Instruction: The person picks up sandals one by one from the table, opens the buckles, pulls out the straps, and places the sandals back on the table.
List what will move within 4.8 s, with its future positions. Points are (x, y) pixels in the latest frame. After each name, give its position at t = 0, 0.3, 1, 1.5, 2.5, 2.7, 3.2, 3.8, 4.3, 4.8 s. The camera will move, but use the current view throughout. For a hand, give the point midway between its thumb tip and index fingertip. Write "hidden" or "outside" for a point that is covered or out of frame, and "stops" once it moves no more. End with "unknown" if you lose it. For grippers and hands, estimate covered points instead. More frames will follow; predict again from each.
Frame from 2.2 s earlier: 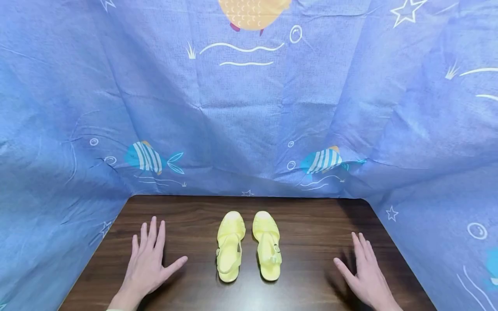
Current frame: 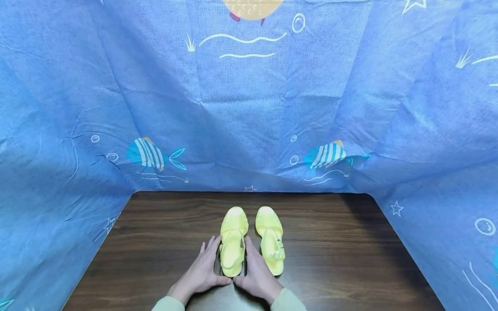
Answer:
yellow sandal with buckle: (233, 241) (234, 242) (234, 255) (236, 261) (235, 265) stops
left hand: (226, 260) (227, 263) (228, 277) (231, 289) (224, 287) (221, 276) (225, 277) (223, 280) stops
right hand: (240, 259) (236, 261) (237, 277) (237, 285) (242, 285) (249, 276) (237, 264) (223, 272) stops

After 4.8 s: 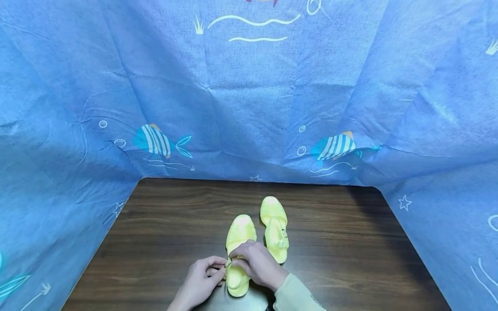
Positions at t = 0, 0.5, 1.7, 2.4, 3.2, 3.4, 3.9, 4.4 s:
right hand: (230, 263) (230, 264) (231, 270) (232, 274) stops

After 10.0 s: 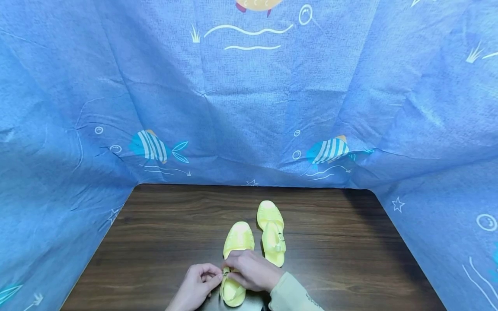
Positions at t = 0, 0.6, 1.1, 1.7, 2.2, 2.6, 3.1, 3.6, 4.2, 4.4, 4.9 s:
left hand: (222, 279) (223, 278) (224, 275) (225, 272) (225, 271) (229, 270) (228, 272) stops

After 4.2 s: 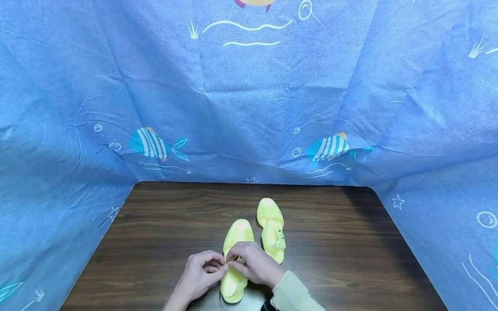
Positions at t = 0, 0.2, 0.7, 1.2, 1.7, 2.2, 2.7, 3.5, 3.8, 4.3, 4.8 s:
right hand: (227, 267) (227, 266) (227, 267) (228, 266) (230, 263) (222, 269) (222, 268) (227, 261) (228, 258) (221, 268) (232, 254)

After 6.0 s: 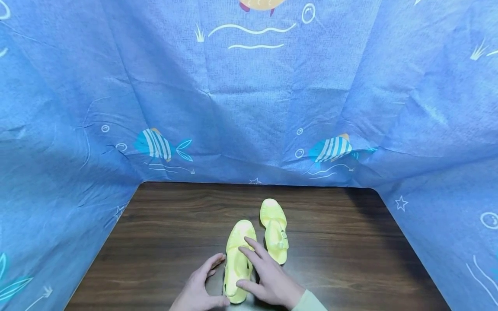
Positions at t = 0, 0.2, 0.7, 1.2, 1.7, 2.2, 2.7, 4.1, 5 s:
yellow sandal with buckle: (239, 260) (239, 260) (239, 261) (239, 250) (238, 233) stops
yellow sandal with buckle: (275, 232) (275, 232) (275, 232) (275, 232) (275, 232) (275, 232) (275, 232) (275, 232) (272, 254)
left hand: (226, 278) (229, 282) (231, 284) (232, 272) (231, 254) (227, 251) (224, 294) (271, 253) (269, 278)
right hand: (237, 268) (242, 276) (244, 278) (241, 268) (243, 250) (242, 248) (256, 281) (280, 251) (276, 277)

